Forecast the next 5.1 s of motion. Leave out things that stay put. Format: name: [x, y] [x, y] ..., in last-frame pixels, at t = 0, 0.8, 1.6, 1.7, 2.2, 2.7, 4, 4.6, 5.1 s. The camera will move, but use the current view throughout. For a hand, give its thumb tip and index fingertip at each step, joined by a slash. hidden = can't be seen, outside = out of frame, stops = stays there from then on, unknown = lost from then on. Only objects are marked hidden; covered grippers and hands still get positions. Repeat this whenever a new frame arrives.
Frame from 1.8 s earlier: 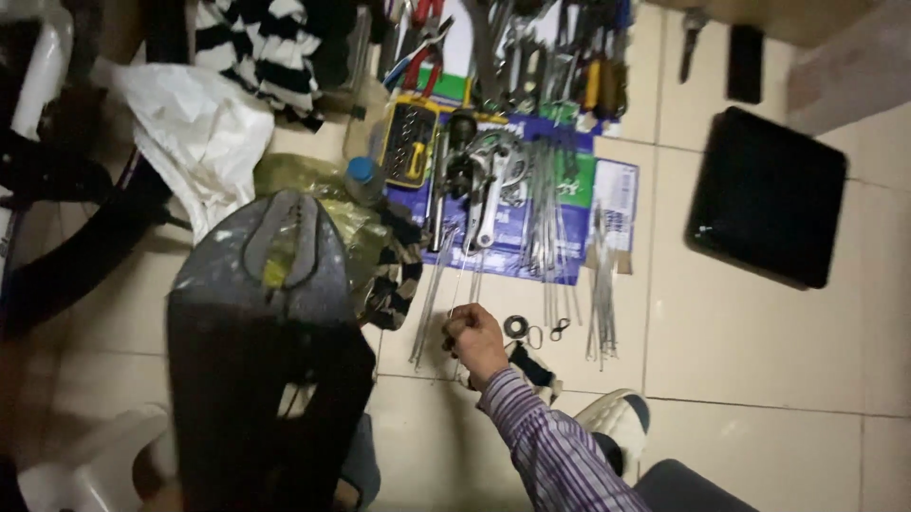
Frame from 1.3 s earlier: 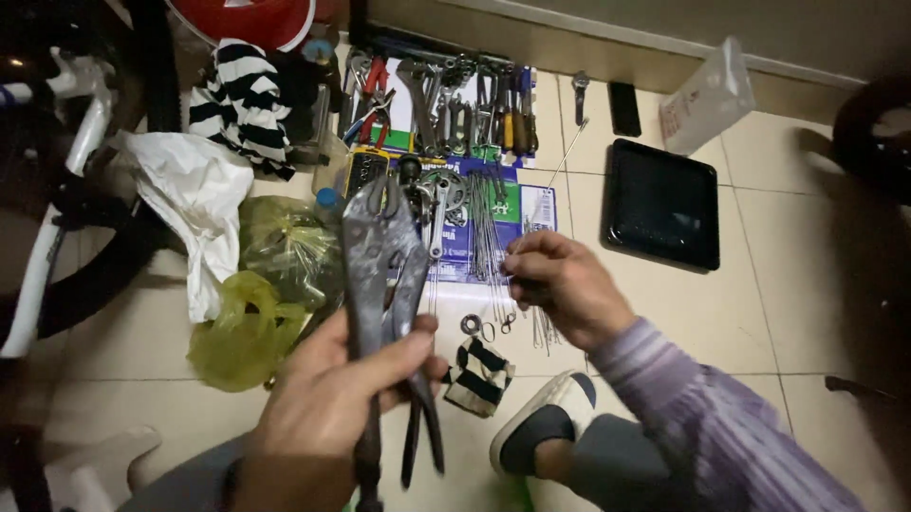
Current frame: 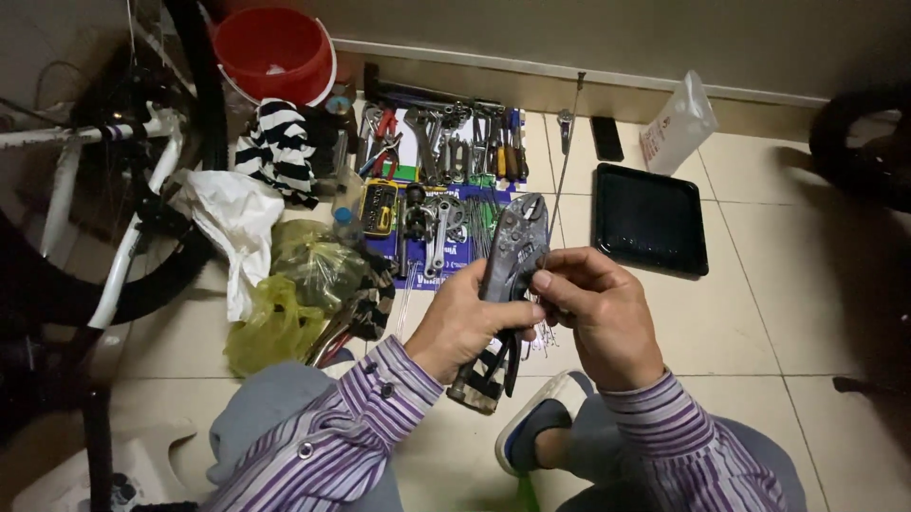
dark locking pliers: [505, 282] [491, 283] [474, 270] [455, 254] [451, 242] [442, 252] [479, 276] [489, 290] [489, 294]
thin metal bicycle spoke: [557, 203] [511, 240] [603, 221] [596, 234] [534, 310] [571, 289] [688, 266] [697, 269] [696, 271]
left hand: [545, 314]/[522, 288] [518, 327]/[498, 300] [508, 285]/[489, 284] [494, 267]/[474, 267] [494, 263]/[481, 262] [487, 269]/[478, 262] [510, 311]/[520, 285] [512, 327]/[524, 305] [510, 327]/[523, 313]
right hand: [533, 276]/[540, 259] [514, 286]/[521, 278] [577, 270]/[576, 249] [553, 295]/[550, 282] [522, 330]/[515, 323] [557, 312]/[557, 312] [602, 233]/[614, 228] [603, 240]/[610, 236] [600, 241]/[608, 236]

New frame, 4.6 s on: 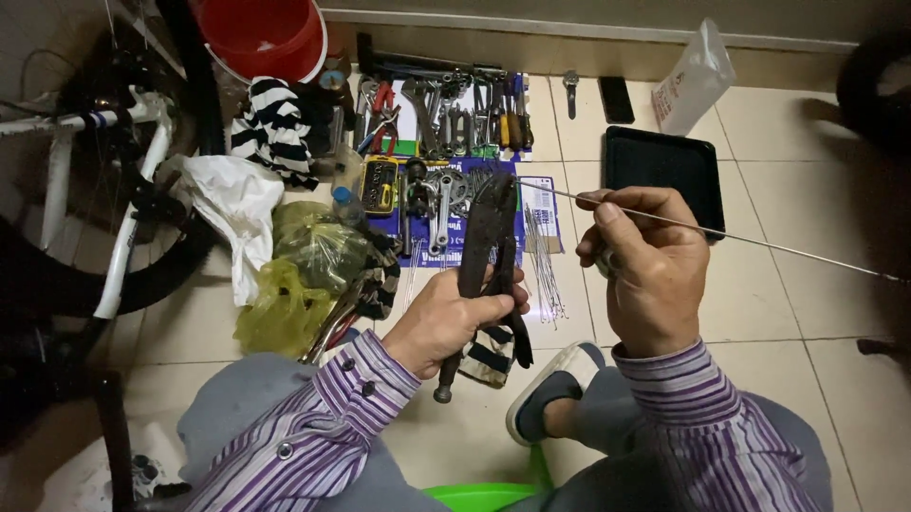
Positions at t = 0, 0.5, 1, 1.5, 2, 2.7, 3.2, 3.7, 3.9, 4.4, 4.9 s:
dark locking pliers: [487, 263] [487, 268] [487, 267] [488, 269] [488, 268] [487, 269] [466, 256] [473, 261] [474, 260] [489, 267] [493, 271]
thin metal bicycle spoke: [707, 230] [707, 232] [704, 230] [704, 231] [707, 232] [709, 231] [686, 173] [678, 225] [707, 234] [726, 251] [718, 242]
round metal spoke wrench: [605, 265] [604, 265] [608, 264] [607, 264] [608, 265] [608, 265] hidden hidden hidden hidden [623, 275]
left hand: [512, 301]/[524, 278] [510, 301]/[524, 285] [510, 302]/[518, 291] [512, 301]/[516, 296] [511, 300]/[512, 300] [509, 295]/[509, 304] [495, 266]/[495, 291] [495, 271]/[497, 272] [502, 273]/[502, 283] [519, 289]/[515, 308] [526, 294]/[516, 316]
right hand: [603, 204]/[611, 199] [601, 205]/[609, 199] [606, 206]/[614, 201] [602, 207]/[609, 199] [604, 208]/[611, 201] [601, 208]/[607, 200] [471, 325]/[501, 273] [435, 380]/[465, 286] [471, 354]/[496, 264] [631, 214]/[611, 205] [636, 209]/[619, 204]

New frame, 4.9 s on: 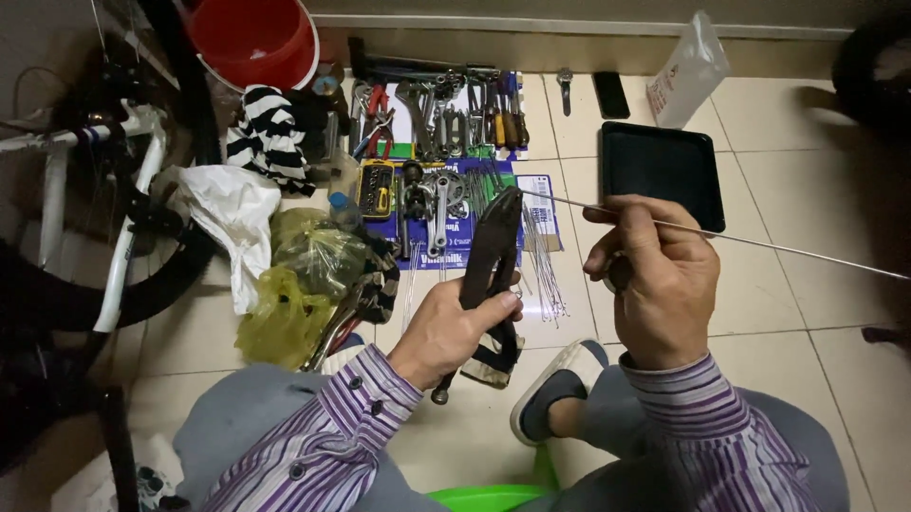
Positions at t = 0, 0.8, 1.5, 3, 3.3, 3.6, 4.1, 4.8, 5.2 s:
dark locking pliers: [488, 270] [491, 273] [491, 273] [454, 260] [462, 260] [468, 265] [453, 260] [468, 254] [463, 261]
thin metal bicycle spoke: [712, 235] [713, 237] [717, 235] [619, 160] [614, 163] [620, 185] [596, 154] [621, 172] [628, 203]
left hand: [521, 293]/[513, 315] [524, 293]/[508, 319] [516, 295]/[510, 322] [478, 261]/[476, 280] [484, 270]/[481, 276] [491, 267]/[489, 281] [477, 257]/[480, 279] [499, 256]/[491, 274] [489, 270]/[477, 275]
right hand: [629, 203]/[611, 199] [624, 206]/[606, 202] [626, 205]/[609, 202] [415, 382]/[457, 317] [432, 384]/[458, 318] [418, 374]/[434, 326] [426, 378]/[452, 330] [438, 378]/[464, 336] [559, 206]/[560, 179]

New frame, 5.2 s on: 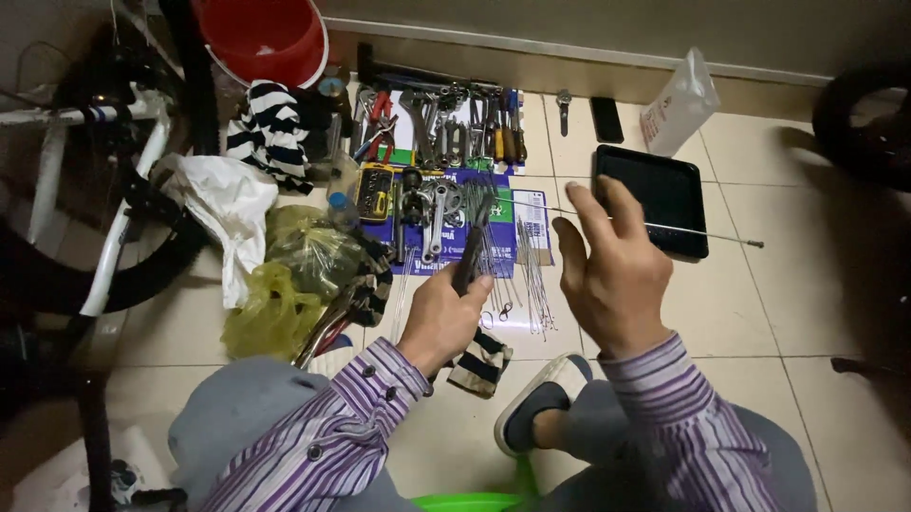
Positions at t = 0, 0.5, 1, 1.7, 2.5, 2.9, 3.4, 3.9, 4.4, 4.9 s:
dark locking pliers: [467, 267] [471, 273] [468, 269] [455, 253] [461, 240] [438, 247] [322, 241] [321, 241] stops
thin metal bicycle spoke: [629, 222] [639, 242] [634, 222] [591, 164] [592, 141] [598, 205] [482, 240] [481, 247] [476, 237] [477, 238]
round metal spoke wrench: hidden hidden hidden hidden hidden hidden [632, 314] [609, 313] [604, 318] [609, 308]
left hand: [493, 278]/[479, 282] [490, 284]/[489, 306] [492, 278]/[485, 309] [480, 252]/[477, 289] [497, 236]/[491, 281] [468, 256]/[459, 270] [363, 248]/[343, 274] [359, 239]/[322, 275] [358, 230]/[321, 267] [358, 230]/[331, 264]
right hand: [565, 219]/[569, 194] [579, 226]/[556, 218] [554, 236]/[572, 201] [419, 372]/[457, 331] [442, 354]/[473, 334] [498, 366]/[503, 344] [616, 321]/[610, 294] [596, 335]/[596, 284] [595, 340]/[589, 289] [600, 336]/[601, 283]

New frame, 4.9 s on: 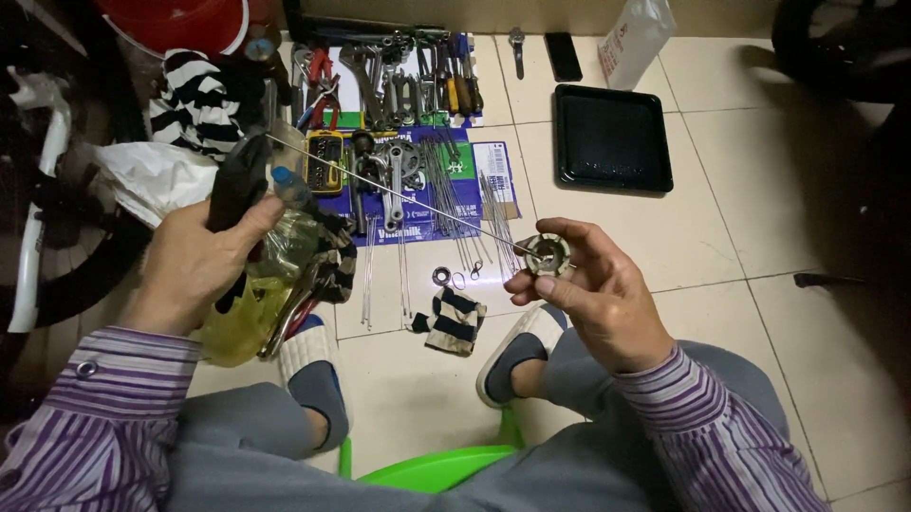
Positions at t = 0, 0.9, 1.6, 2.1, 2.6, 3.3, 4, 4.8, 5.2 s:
dark locking pliers: [231, 213] [224, 212] [221, 212] [221, 215] [221, 217] [226, 216] [213, 210] [211, 204] [204, 207]
thin metal bicycle spoke: [404, 196] [401, 201] [397, 203] [396, 206] [393, 206] [395, 213] [380, 213] [382, 198] [377, 198]
round metal spoke wrench: [547, 255] [539, 264] [537, 265] [536, 270] [531, 270] [528, 282] [516, 299] [529, 288] [516, 262]
left hand: [276, 204]/[255, 244] [273, 203]/[234, 249] [268, 202]/[255, 241] [266, 209]/[250, 243] [261, 210]/[251, 242] [261, 210]/[251, 233] [256, 201]/[238, 249] [246, 193]/[232, 239] [240, 197]/[238, 236]
right hand: [539, 285]/[538, 229] [545, 290]/[528, 242] [548, 291]/[519, 242] [542, 295]/[516, 248] [530, 296]/[516, 247] [517, 303]/[510, 262] [514, 305]/[495, 268] [521, 291]/[513, 266] [498, 282]/[503, 239]

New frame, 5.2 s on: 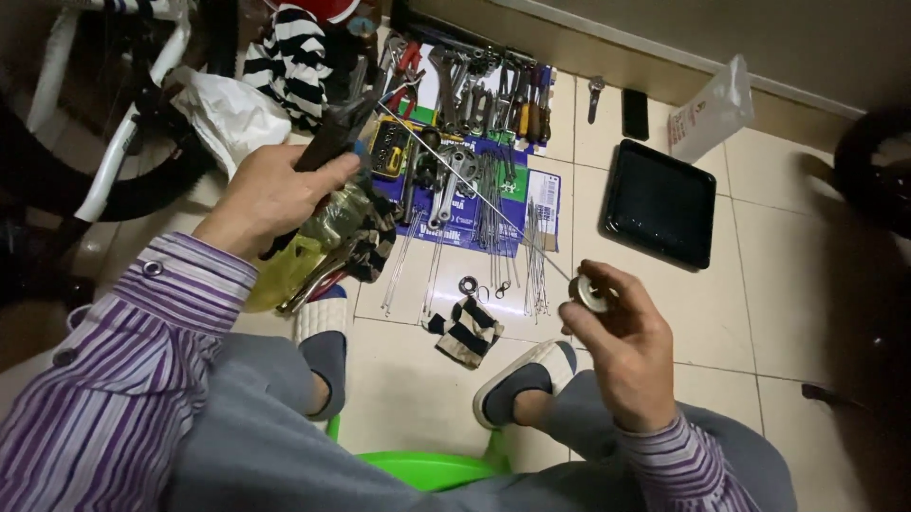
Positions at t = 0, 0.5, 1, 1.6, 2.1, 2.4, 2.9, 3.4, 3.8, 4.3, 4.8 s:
round metal spoke wrench: [592, 292] [589, 297] [583, 309] [574, 317] [586, 313] [582, 303] [584, 300] [576, 311] [584, 300] [588, 298] [573, 305]
left hand: [354, 157]/[336, 193] [363, 158]/[328, 202] [362, 162]/[327, 202] [364, 166]/[327, 206] [358, 166]/[324, 205] stops
right hand: [571, 305]/[583, 267] [576, 309]/[582, 266] [601, 292]/[572, 287] [597, 296]/[564, 285] [609, 291]/[568, 287] [547, 323]/[582, 274] [558, 325]/[585, 265] [598, 294]/[564, 284] [574, 309]/[590, 270] [558, 316]/[594, 263] [583, 303]/[578, 271]

